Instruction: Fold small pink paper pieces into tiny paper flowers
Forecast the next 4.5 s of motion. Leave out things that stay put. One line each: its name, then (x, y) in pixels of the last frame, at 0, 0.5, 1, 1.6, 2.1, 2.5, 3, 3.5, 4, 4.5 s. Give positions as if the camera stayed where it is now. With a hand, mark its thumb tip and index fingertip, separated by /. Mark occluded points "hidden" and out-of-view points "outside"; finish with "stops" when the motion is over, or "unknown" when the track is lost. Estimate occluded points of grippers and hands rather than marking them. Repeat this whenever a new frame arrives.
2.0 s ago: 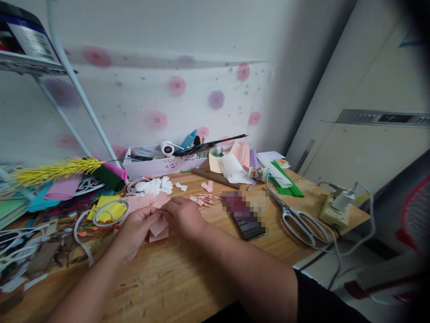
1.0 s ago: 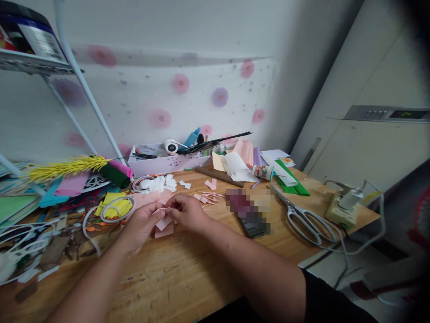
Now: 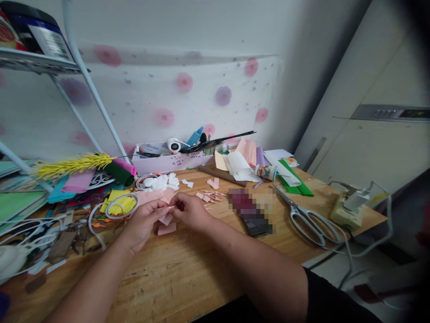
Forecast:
small pink paper piece: (168, 214) (166, 209) (165, 209) (168, 208) (161, 206) (169, 209) (169, 207) (169, 209) (167, 210) (169, 213)
right hand: (172, 212)/(171, 208) (171, 208)/(172, 207) (174, 203)/(174, 199) (173, 206)/(170, 205) (169, 206)/(170, 206) (170, 210)/(171, 209) (171, 211)/(170, 208) (170, 212)/(167, 213) stops

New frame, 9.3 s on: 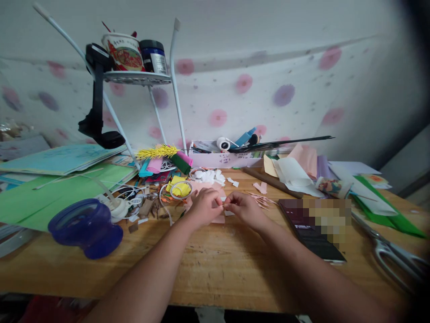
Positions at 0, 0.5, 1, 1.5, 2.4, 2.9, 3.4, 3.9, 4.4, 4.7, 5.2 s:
left hand: (222, 207)/(221, 207) (222, 206)/(221, 206) (220, 205)/(220, 206) (223, 207)/(220, 207) (227, 207)/(226, 208) (227, 206)/(223, 210) (225, 199)/(225, 201) (223, 195)/(222, 194) (223, 196)/(222, 196) (223, 195)/(223, 199) (224, 199)/(222, 198)
right hand: (227, 206)/(227, 207) (227, 206)/(228, 205) (226, 205)/(225, 204) (228, 202)/(228, 206) (229, 201)/(226, 198) (226, 200)/(228, 204) (227, 198)/(227, 195) (225, 201)/(224, 196) (225, 203)/(224, 197) (226, 203)/(223, 198) (227, 200)/(226, 200)

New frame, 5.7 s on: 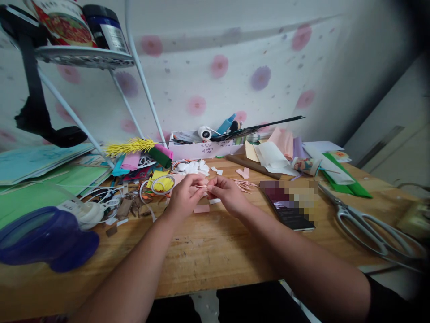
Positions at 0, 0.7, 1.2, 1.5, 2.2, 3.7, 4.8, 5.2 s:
small pink paper piece: (203, 187) (206, 193) (205, 189) (205, 189) (205, 192) stops
left hand: (205, 189)/(205, 183) (207, 192)/(205, 198) (205, 190)/(203, 195) (205, 191)/(206, 195) (204, 190)/(204, 199) (205, 196)/(201, 199) (205, 194)/(203, 197) (206, 197)/(205, 192)
right hand: (208, 188)/(210, 191) (206, 193)/(208, 195) (208, 190)/(205, 191) (209, 190)/(207, 192) (208, 193)/(206, 195) stops

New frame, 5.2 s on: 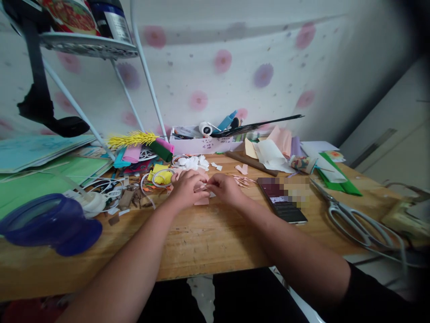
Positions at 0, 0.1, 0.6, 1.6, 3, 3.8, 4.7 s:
left hand: (206, 190)/(206, 185) (206, 189)/(207, 187) (205, 189)/(201, 189) (206, 188)/(200, 190) (202, 188)/(203, 194) (207, 189)/(205, 183) (200, 185)/(201, 184)
right hand: (209, 187)/(209, 188) (210, 187)/(209, 188) (208, 188)/(209, 188) (208, 188)/(208, 189) (208, 183)/(210, 188) (216, 178)/(217, 184) (216, 187)/(214, 188)

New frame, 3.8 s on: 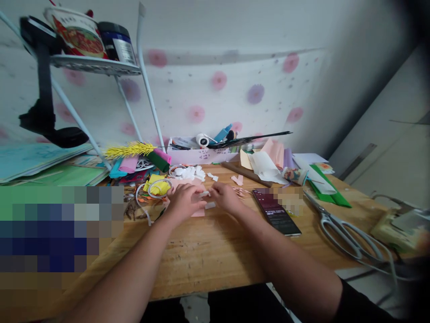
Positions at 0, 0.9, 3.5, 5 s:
left hand: (204, 200)/(202, 193) (196, 195)/(198, 194) unknown
right hand: (212, 188)/(214, 195) (212, 197)/(210, 199) (201, 196)/(200, 197) (202, 196)/(201, 197)

